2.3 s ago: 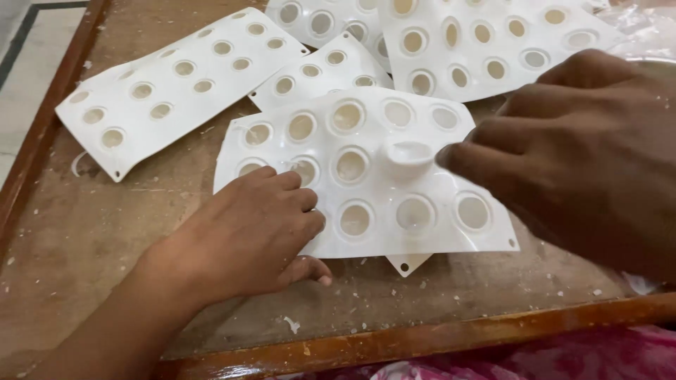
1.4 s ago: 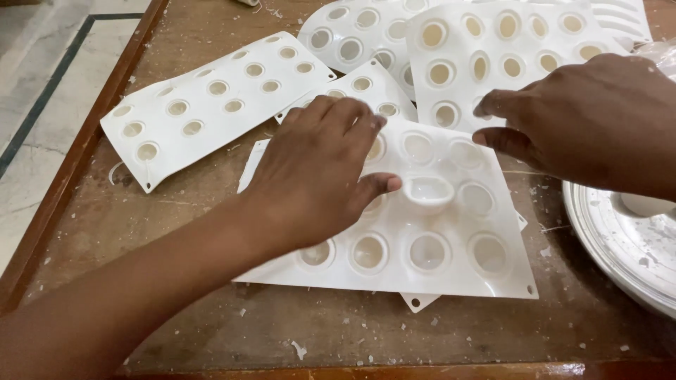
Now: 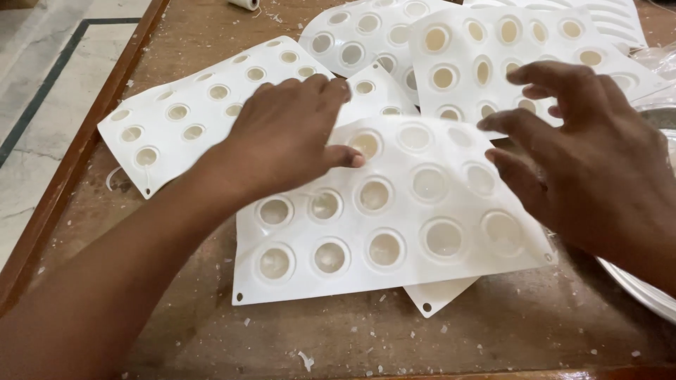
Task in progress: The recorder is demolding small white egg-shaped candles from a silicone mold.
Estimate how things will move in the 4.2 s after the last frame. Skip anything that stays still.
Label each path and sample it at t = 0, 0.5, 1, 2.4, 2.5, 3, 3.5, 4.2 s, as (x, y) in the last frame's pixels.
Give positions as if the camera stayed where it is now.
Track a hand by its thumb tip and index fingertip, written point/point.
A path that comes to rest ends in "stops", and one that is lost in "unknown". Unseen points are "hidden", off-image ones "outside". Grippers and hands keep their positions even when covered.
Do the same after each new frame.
white silicone egg mold: (380, 203) (370, 198) (372, 211) (383, 236) (384, 238) (376, 277) (380, 249) (376, 245)
white egg-shaped candle: (364, 145) (356, 153) (348, 161) (373, 187) (374, 192) (377, 253) (364, 200) (370, 194)
left hand: (363, 170)/(337, 101) (340, 149)/(320, 122) (337, 151)/(319, 137) (356, 196)/(328, 182) (354, 198)/(332, 180) (344, 235)/(360, 214) (353, 214)/(341, 169) (367, 183)/(336, 192)
right hand: (494, 166)/(495, 132) (356, 129)/(348, 102) (369, 157)/(386, 123) (405, 181)/(390, 156) (403, 179)/(389, 161) (419, 226)/(412, 227) (400, 191)/(390, 169) (383, 212)/(390, 143)

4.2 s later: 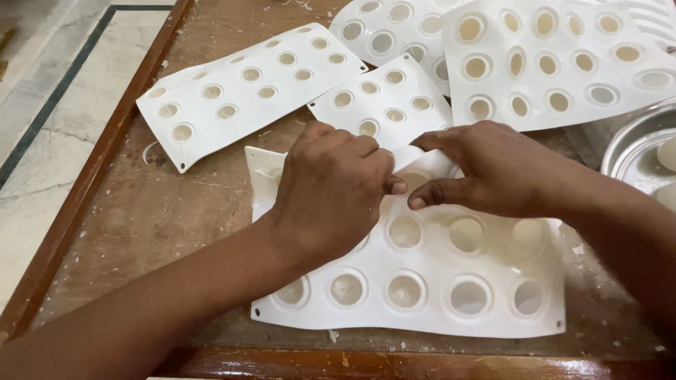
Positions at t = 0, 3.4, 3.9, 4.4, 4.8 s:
white silicone egg mold: (407, 237) (374, 197) (385, 192) (386, 191) (393, 191)
left hand: (403, 176)/(371, 183) (364, 153)/(363, 132) (385, 166)/(359, 133) (373, 143)/(356, 121) (381, 160)/(367, 126)

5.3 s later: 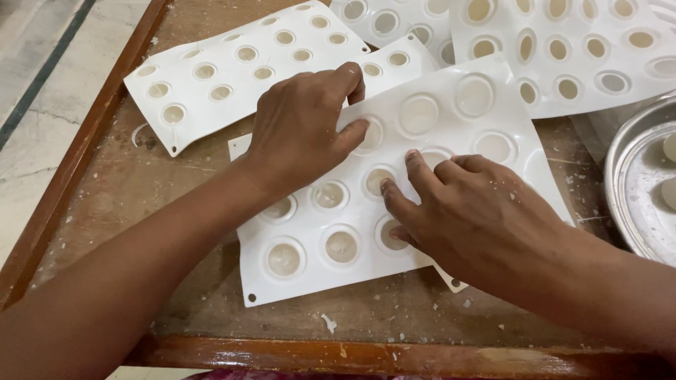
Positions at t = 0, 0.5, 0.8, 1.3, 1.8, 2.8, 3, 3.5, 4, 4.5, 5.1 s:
white silicone egg mold: (384, 179) (384, 187) (375, 186) (359, 186) (376, 209) (389, 177) (391, 176) (398, 161) (398, 156) (402, 159) (385, 187)
white egg-shaped candle: (378, 182) (378, 182) (378, 182) (378, 182) (369, 203) (390, 172) (391, 169) (395, 157) (401, 158) (405, 161) (387, 184)
left hand: (361, 127)/(348, 100) (378, 192)/(346, 109) (366, 183)/(341, 108) (351, 150)/(340, 100) (385, 152)/(358, 95) (337, 168)/(336, 123) (338, 168)/(341, 129) (372, 122)/(350, 119) (400, 202)/(371, 132) (400, 203)/(375, 126) (368, 210)/(374, 122)
right hand: (409, 234)/(396, 180) (444, 171)/(436, 147) (418, 208)/(434, 200) (446, 173)/(466, 171) (425, 199)/(418, 115) (451, 164)/(431, 84) (434, 177)/(428, 116) (437, 140)/(431, 108) (447, 138)/(434, 107) (456, 141)/(431, 104) (438, 172)/(423, 133)

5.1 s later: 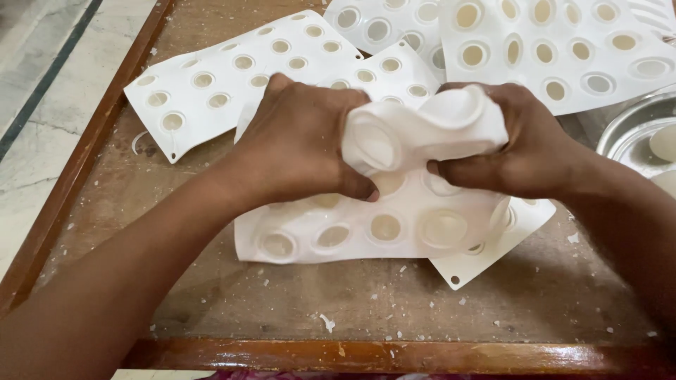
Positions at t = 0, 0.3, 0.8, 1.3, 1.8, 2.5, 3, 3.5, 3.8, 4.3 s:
white silicone egg mold: (386, 185) (373, 174) (335, 119) (396, 126) (407, 130) (400, 162) (405, 129) (413, 144) (413, 145) (407, 140)
white egg-shaped candle: (388, 182) (375, 170) (346, 107) (405, 122) (408, 127) (400, 188) (405, 126) (419, 157) (420, 163) (410, 149)
left hand: (369, 207)/(375, 120) (362, 175)/(357, 135) (332, 109)/(324, 80) (392, 124)/(379, 94) (386, 129)/(383, 110) (367, 155)/(397, 118) (373, 118)/(382, 108) (383, 131)/(396, 102) (382, 136)/(399, 109) (401, 138)/(386, 69)
right hand: (438, 170)/(423, 132) (420, 159)/(451, 58) (419, 166)/(431, 165) (426, 131)/(406, 115) (425, 132)/(414, 91) (433, 193)/(387, 145) (435, 111)/(412, 83) (454, 124)/(406, 84) (457, 125)/(406, 94) (448, 139)/(413, 75)

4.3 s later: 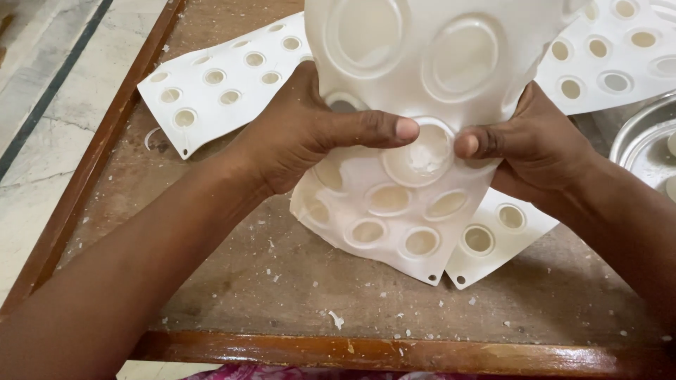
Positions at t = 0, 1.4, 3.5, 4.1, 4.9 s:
white silicone egg mold: (417, 142) (386, 160) (406, 194) (421, 184) (415, 184)
white egg-shaped candle: (420, 151) (426, 128) hidden hidden hidden
left hand: (412, 142)/(396, 70) (385, 108)/(394, 97) (399, 200)/(396, 137) (407, 200)/(403, 112) (396, 125)/(387, 62)
right hand: (461, 142)/(424, 76) (424, 166)/(396, 95) (597, 230)/(635, 150) (531, 145)/(565, 29) (530, 146)/(590, 52)

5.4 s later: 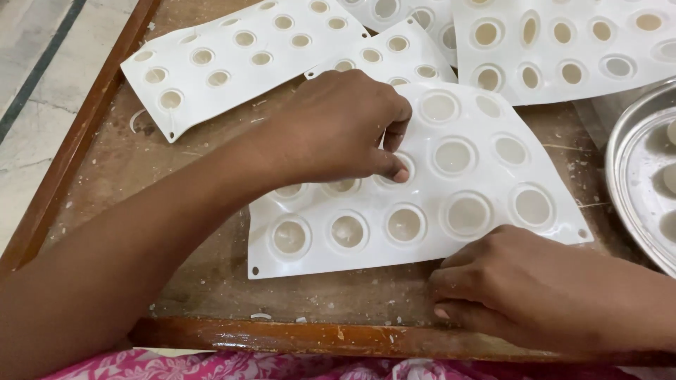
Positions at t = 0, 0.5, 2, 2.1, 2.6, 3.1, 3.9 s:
white silicone egg mold: (399, 171) (393, 152) (396, 137) (396, 133) (420, 132) (427, 135) (420, 143)
left hand: (398, 180)/(378, 150) (374, 99)/(347, 90) (402, 57)/(365, 60) (408, 70)/(373, 74) (416, 233)/(403, 166) (407, 243)/(404, 150) (409, 246)/(395, 180)
right hand: (441, 320)/(465, 312) (455, 303)/(476, 292) (443, 168)/(409, 192) (442, 161)/(414, 179) (443, 176)/(417, 179) (438, 188)/(429, 165) (440, 163)/(419, 160)

